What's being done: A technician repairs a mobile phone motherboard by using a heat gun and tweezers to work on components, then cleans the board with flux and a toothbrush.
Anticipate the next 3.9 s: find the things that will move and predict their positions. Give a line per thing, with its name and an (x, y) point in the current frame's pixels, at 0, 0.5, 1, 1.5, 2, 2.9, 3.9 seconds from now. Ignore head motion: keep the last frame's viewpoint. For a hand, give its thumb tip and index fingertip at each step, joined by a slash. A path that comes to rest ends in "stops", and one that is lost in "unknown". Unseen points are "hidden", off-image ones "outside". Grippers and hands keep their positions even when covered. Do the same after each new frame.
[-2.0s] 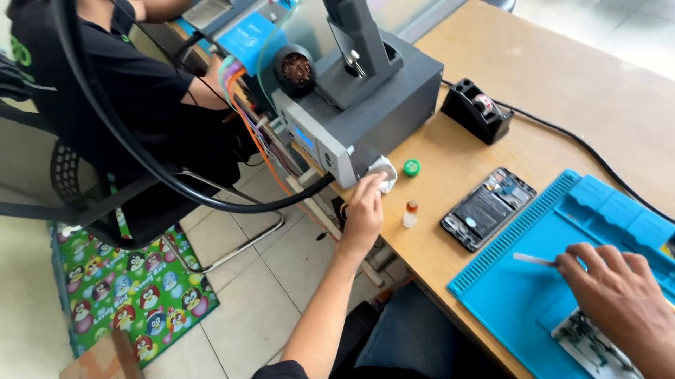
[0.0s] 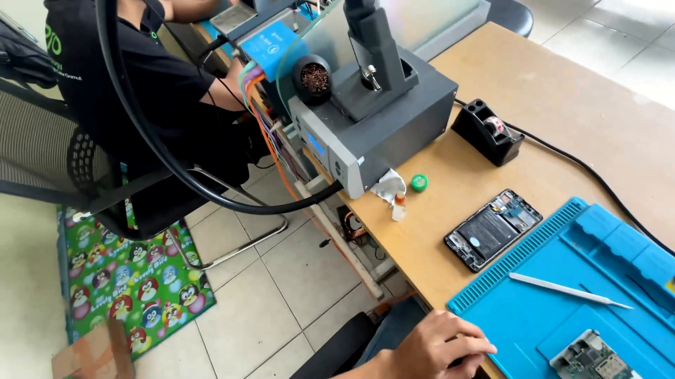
needle-tip plastic squeeze bottle: hidden hidden hidden outside outside (500, 316) (490, 308)
white clamp holder with phone motherboard: (595, 360) (595, 360) outside outside outside stops

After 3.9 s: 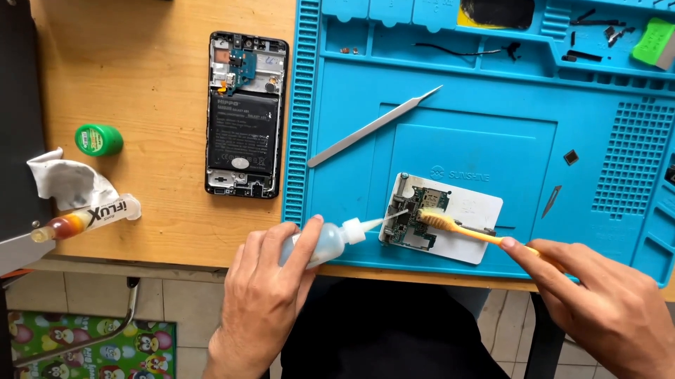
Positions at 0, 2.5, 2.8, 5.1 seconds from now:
needle-tip plastic squeeze bottle: (322, 243) (348, 271) (319, 279) (211, 213)
yellow toothbrush: (490, 239) hidden (473, 186) hidden
left hand: (317, 254)/(317, 220) (353, 277)/(341, 242) (327, 270)/(307, 250) (97, 214)/(93, 213)

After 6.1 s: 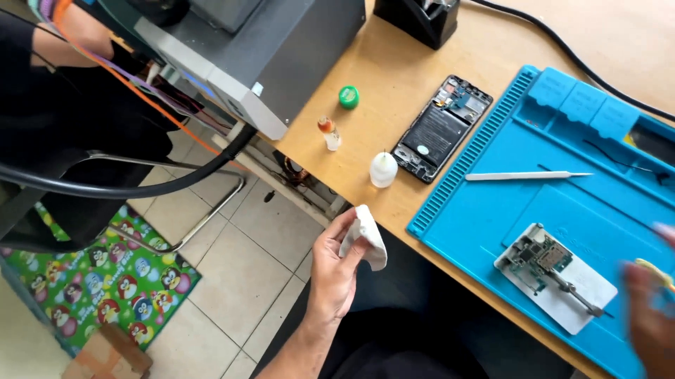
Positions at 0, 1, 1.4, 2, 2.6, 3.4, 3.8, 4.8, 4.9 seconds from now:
white cleaning cloth: (367, 238) (398, 230) (445, 249) (489, 243) (489, 247) (490, 248) (505, 245) (579, 229) (572, 229)
needle-tip plastic squeeze bottle: (383, 169) (489, 283) (528, 305) (555, 309) (547, 306) (547, 305) (593, 326) outside outside
yellow toothbrush: (656, 274) outside stops
left hand: (367, 238)/(360, 209) (394, 227)/(405, 232) (445, 238)/(442, 250) (479, 229)/(486, 227) (476, 234)/(485, 231) (476, 233)/(484, 231) (496, 234)/(497, 231) (540, 236)/(558, 218) (549, 234)/(562, 213)
right hand: (621, 259)/(649, 220) (467, 294)/(482, 249) (504, 310)/(528, 269) (532, 315)/(569, 281) (524, 309)/(558, 275) (525, 309)/(558, 274) (569, 325)/(611, 299) outside outside

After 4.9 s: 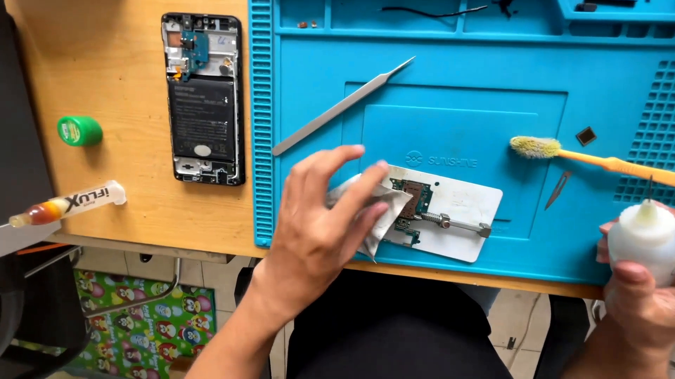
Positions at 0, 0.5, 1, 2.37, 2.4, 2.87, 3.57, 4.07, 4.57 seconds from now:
white cleaning cloth: (378, 214) (368, 226) (360, 225) (376, 206) (376, 205) (384, 204) (380, 207) (377, 219) (267, 188)
needle-tip plastic squeeze bottle: (642, 241) (623, 249) (631, 266) (628, 254) (627, 254) (635, 262) (633, 259) (626, 253) (631, 180)
left hand: (384, 199)/(382, 167) (373, 215)/(374, 207) (356, 229)/(379, 208) (386, 201)/(380, 197) (387, 201)/(381, 197) (394, 201)/(385, 195) (382, 215)/(387, 194) (389, 240)/(385, 207) (276, 216)/(264, 216)
right hand: (625, 262)/(650, 211) (612, 270)/(628, 219) (616, 279)/(616, 246) (612, 269)/(617, 234) (612, 270)/(620, 233) (625, 275)/(624, 244) (621, 273)/(623, 242) (612, 266)/(615, 232) (632, 182)/(658, 123)

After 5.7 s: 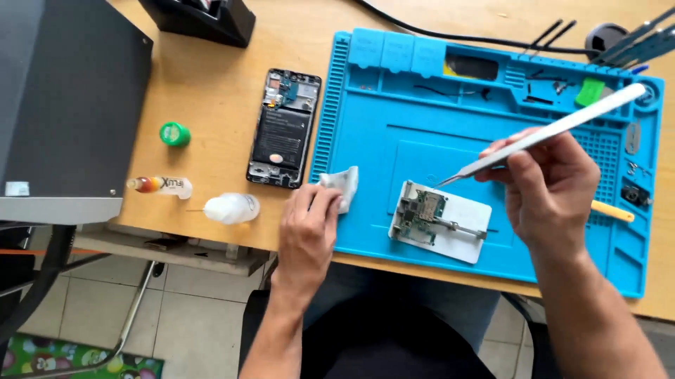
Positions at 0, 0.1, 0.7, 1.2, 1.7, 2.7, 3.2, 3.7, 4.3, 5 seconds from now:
metal tweezers: (543, 134) (551, 169) (544, 316) (481, 247) (457, 245) (462, 247) (497, 246) (508, 247) (513, 241) (514, 239)
white cleaning cloth: (341, 186) (384, 205) (450, 276) (356, 208) (357, 211) (360, 210) (399, 200) (403, 197) (407, 195) (412, 195)
left hand: (344, 202)/(340, 192) (380, 215)/(381, 205) (436, 271)/(434, 269) (353, 212)/(353, 206) (348, 212)/(348, 205) (354, 217)/(355, 209) (406, 204)/(412, 194) (406, 203)/(415, 191) (410, 204)/(416, 192) (413, 204)/(416, 190)
right hand: (512, 155)/(508, 140) (517, 181)/(518, 167) (484, 306)/(469, 289) (465, 246)/(458, 226) (456, 246)/(444, 230) (469, 246)/(459, 234) (490, 241)/(480, 227) (492, 235)/(484, 223) (499, 234)/(495, 222) (506, 235)/(501, 219)

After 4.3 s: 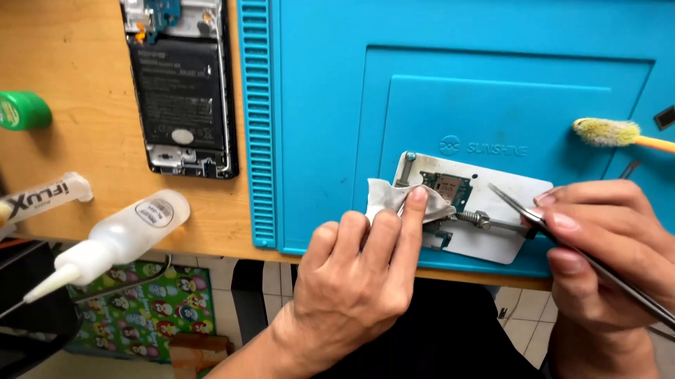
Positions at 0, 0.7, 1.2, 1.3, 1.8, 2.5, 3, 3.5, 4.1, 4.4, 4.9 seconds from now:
metal tweezers: (582, 254) (586, 249) (553, 51) (511, 41) (508, 47) stops
white cleaning cloth: (401, 202) (408, 205) (318, 299) (287, 309) outside outside outside outside (365, 378) (370, 368) (374, 352)
needle-tip plastic squeeze bottle: (129, 234) (129, 234) (129, 234) (129, 234) (129, 234) (475, 319) outside (525, 343) outside (538, 376) (540, 365)
left hand: (403, 223)/(417, 192) (407, 228)/(418, 190) (291, 313)/(307, 287) (265, 319)/(282, 306) outside/(180, 375) outside outside outside outside/(381, 367) outside/(384, 350) (373, 367)/(389, 335)
right hand: (561, 251)/(556, 224) (574, 257)/(570, 222) (547, 34)/(514, 25) (552, 11)/(474, 4) (140, 290)/outside (437, 356)/(459, 308) outside/(555, 357) (482, 377)/(537, 347) outside/(545, 378) outside/(540, 371) outside/(536, 358)

